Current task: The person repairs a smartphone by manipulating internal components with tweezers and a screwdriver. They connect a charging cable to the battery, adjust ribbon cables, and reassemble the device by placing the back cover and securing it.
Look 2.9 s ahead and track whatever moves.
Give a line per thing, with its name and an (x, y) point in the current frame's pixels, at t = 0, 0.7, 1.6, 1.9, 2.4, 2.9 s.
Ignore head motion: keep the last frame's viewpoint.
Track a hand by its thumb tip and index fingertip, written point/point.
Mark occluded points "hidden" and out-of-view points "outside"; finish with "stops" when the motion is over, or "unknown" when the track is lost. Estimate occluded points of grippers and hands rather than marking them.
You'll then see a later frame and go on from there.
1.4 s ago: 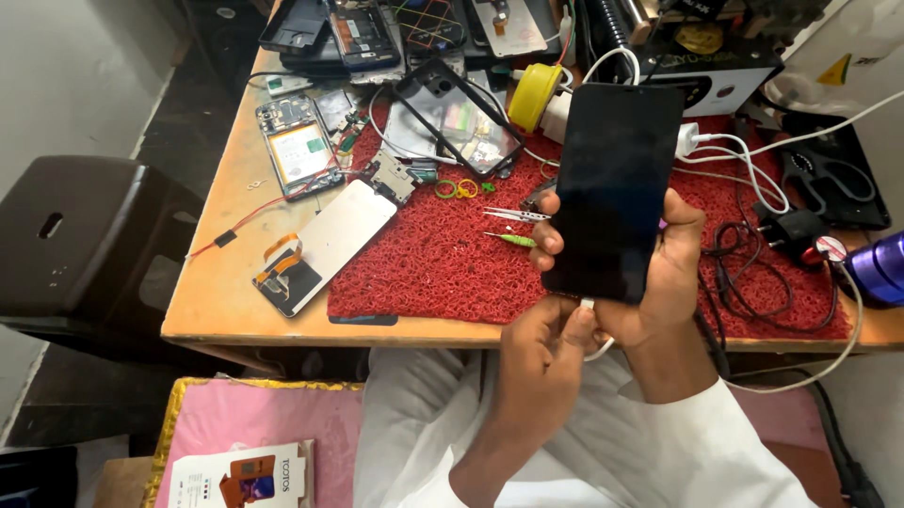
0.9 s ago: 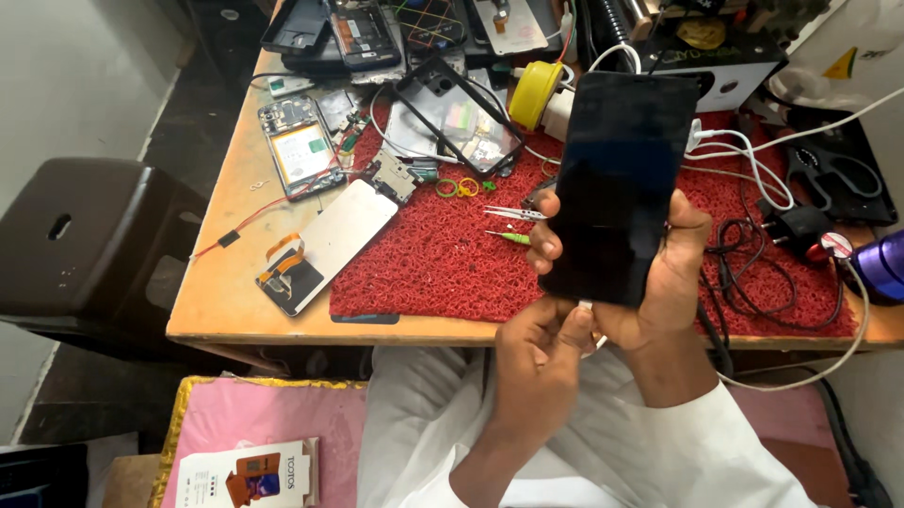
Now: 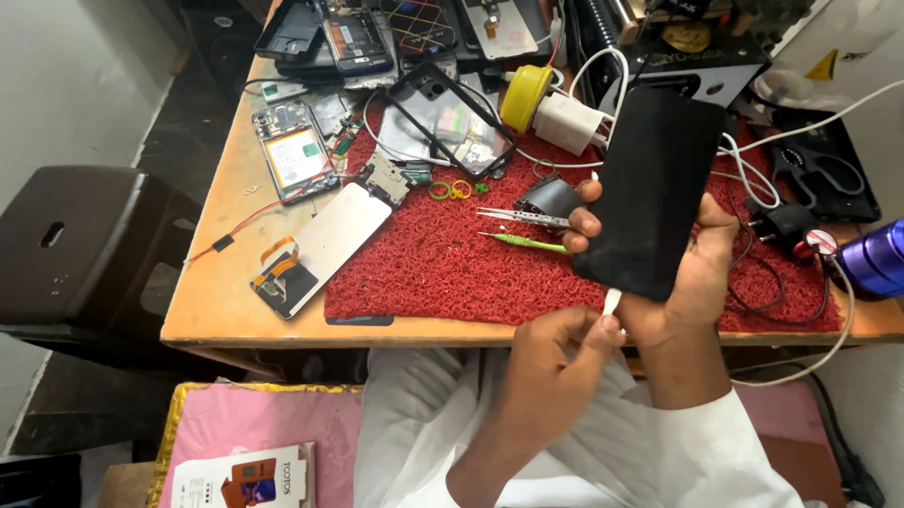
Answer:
black smartphone: (650, 193) (522, 278) (444, 264) stops
white charging cable: (612, 302) (544, 379) (524, 312) (518, 319) (514, 324) (511, 326)
left hand: (612, 322)/(620, 341) (479, 244)/(498, 251) (363, 243)/(418, 205) (345, 251)/(409, 196) stops
right hand: (714, 190)/(628, 166) (566, 254)/(497, 266) (515, 322)/(525, 298) (508, 331)/(515, 310) (504, 335)/(514, 314) (506, 337)/(509, 321)

